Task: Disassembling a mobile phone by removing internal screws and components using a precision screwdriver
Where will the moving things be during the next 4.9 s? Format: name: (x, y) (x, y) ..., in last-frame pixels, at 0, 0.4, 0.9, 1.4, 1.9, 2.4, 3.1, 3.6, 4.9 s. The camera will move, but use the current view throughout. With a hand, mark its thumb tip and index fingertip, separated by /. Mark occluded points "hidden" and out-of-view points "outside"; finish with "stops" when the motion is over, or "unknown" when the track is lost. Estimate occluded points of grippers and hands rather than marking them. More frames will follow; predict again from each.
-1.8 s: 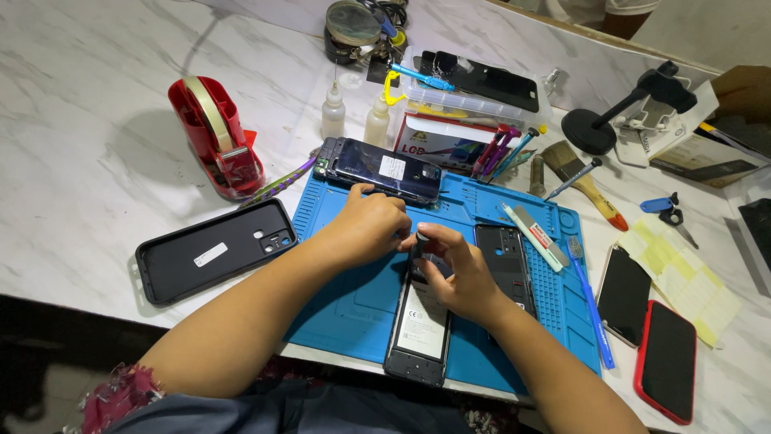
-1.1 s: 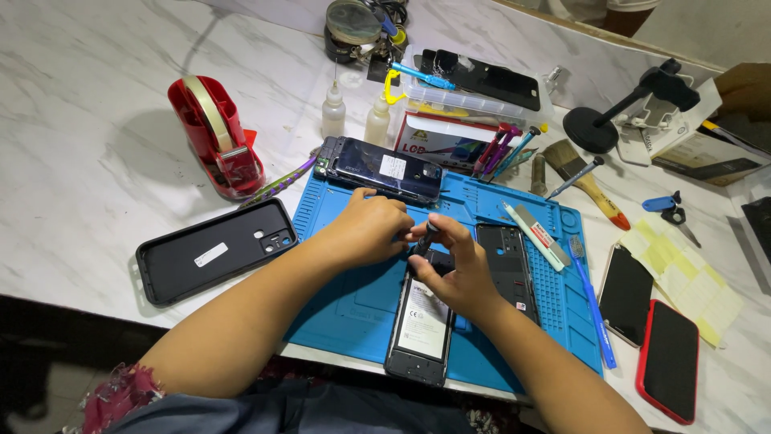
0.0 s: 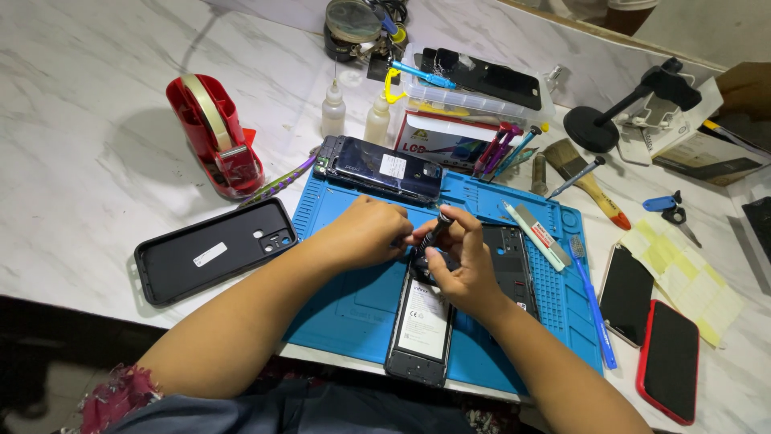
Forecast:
dark gray precision screwdriver: (434, 234) (433, 239) (428, 239) (431, 238) (429, 239) (424, 242) (436, 234) (446, 231) (423, 249)
right hand: (420, 252)/(440, 209) (422, 254)/(436, 214) (418, 252)/(433, 213) (418, 256)/(435, 210) (422, 253)/(431, 214) (416, 256)/(429, 215) (426, 250)/(449, 206) (431, 248)/(456, 203) (410, 270)/(418, 225)

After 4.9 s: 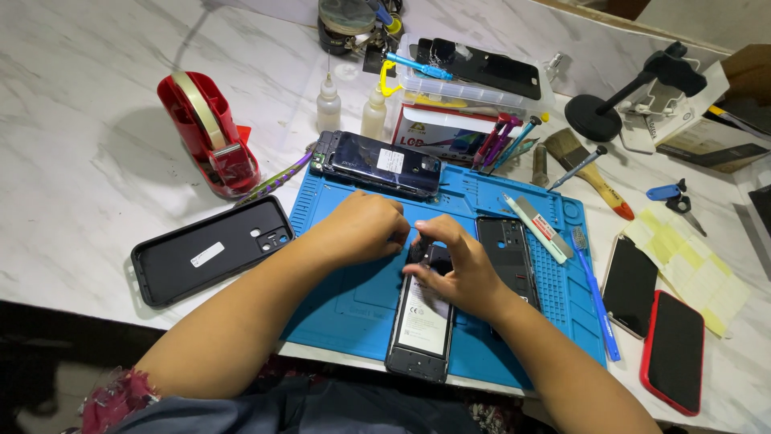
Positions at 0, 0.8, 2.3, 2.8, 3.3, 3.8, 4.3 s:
dark gray precision screwdriver: (422, 245) (426, 239) (422, 243) (432, 233) (432, 234) (431, 233) (427, 240)
right hand: (409, 266)/(416, 220) (418, 256)/(426, 213) (413, 264)/(423, 215) (422, 249)/(434, 204) (423, 252)/(437, 205) (420, 251)/(433, 206) (419, 257)/(426, 211)

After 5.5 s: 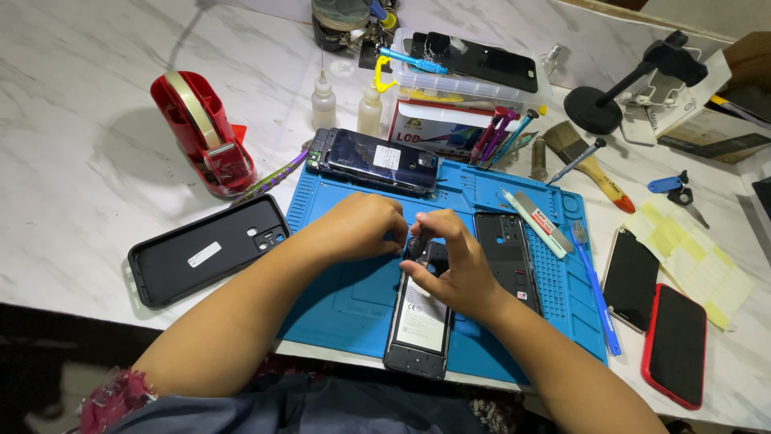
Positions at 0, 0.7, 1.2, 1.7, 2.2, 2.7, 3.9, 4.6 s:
dark gray precision screwdriver: (419, 242) (432, 226) (435, 227) (449, 221) (436, 228) (436, 229) (436, 237) (432, 242)
right hand: (406, 260)/(418, 215) (421, 246)/(439, 196) (420, 245)/(444, 197) (428, 238)/(466, 191) (425, 251)/(435, 202) (424, 247)/(435, 198) (427, 254)/(423, 216) (419, 265)/(423, 212)

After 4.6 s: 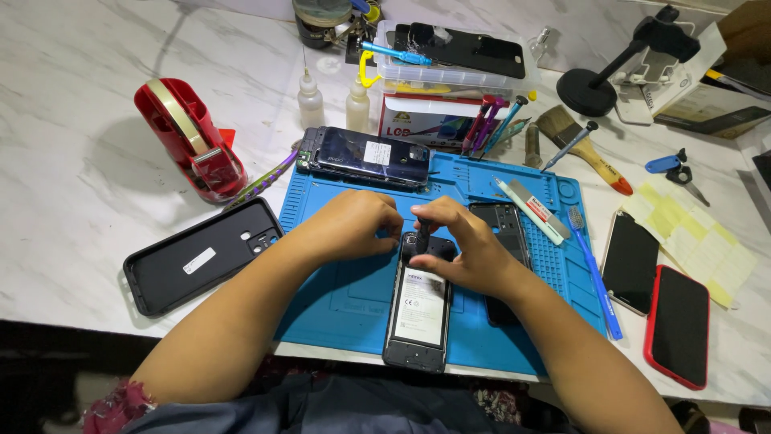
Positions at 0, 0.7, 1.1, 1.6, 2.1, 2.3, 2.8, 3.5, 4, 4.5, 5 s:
dark gray precision screwdriver: (423, 236) (427, 227) (425, 229) (426, 226) (421, 232) (430, 217) (443, 213) (441, 216) (545, 176) (556, 178) (548, 182)
left hand: (389, 243)/(385, 243) (388, 243)/(386, 243) (389, 243)/(385, 241) (389, 240)/(383, 240) (389, 246)/(385, 245) (391, 245)/(385, 245) (406, 253)/(399, 251) (413, 246)/(409, 247) (444, 269)/(449, 267) (499, 269)/(499, 272) (473, 256)/(464, 248)
right hand: (412, 260)/(412, 207) (424, 242)/(417, 199) (412, 257)/(415, 200) (417, 246)/(414, 202) (415, 249)/(413, 203) (423, 238)/(430, 184) (426, 234)/(455, 179) (426, 233)/(458, 184) (512, 184)/(581, 157) (522, 184)/(592, 155) (517, 187)/(580, 161)

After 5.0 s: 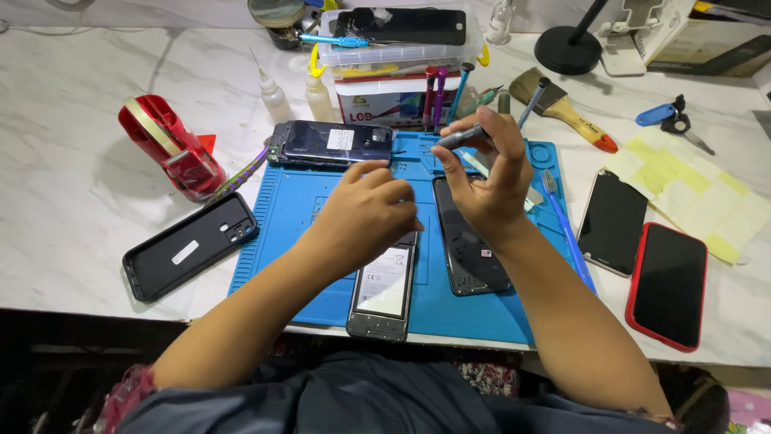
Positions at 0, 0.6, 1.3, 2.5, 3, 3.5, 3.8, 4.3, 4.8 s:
dark gray precision screwdriver: (460, 137) (403, 292) (368, 297) (394, 291) (402, 295) (410, 297) (373, 291) stops
left hand: (420, 222)/(410, 215) (350, 319)/(336, 297) (366, 344)/(364, 264) (368, 342)/(365, 271) (358, 295)/(379, 269) (367, 307)/(356, 289) (341, 289)/(348, 277) stops
right hand: (437, 146)/(481, 111) (387, 306)/(424, 297) (362, 314)/(380, 289) (380, 296)/(407, 274) unknown

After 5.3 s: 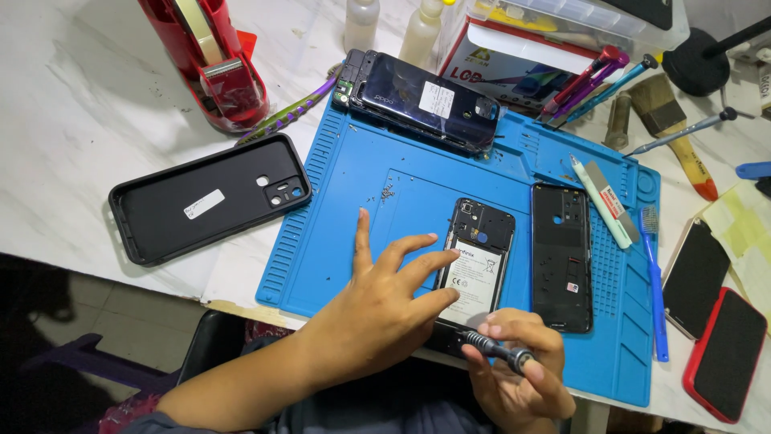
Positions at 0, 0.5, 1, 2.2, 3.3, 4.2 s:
dark gray precision screwdriver: (492, 346) (496, 345) (498, 342) (528, 347) (506, 347) (505, 340)
left hand: (431, 313)/(452, 299) (450, 362)/(460, 295) (461, 340)/(452, 279) (454, 332)/(445, 327) (429, 312)/(455, 311) (430, 312)/(456, 313)
right hand: (471, 348)/(532, 370) (489, 362)/(539, 361) (497, 358)/(547, 346) (505, 350)/(578, 361) (484, 346)/(551, 371) (483, 341)/(546, 354)

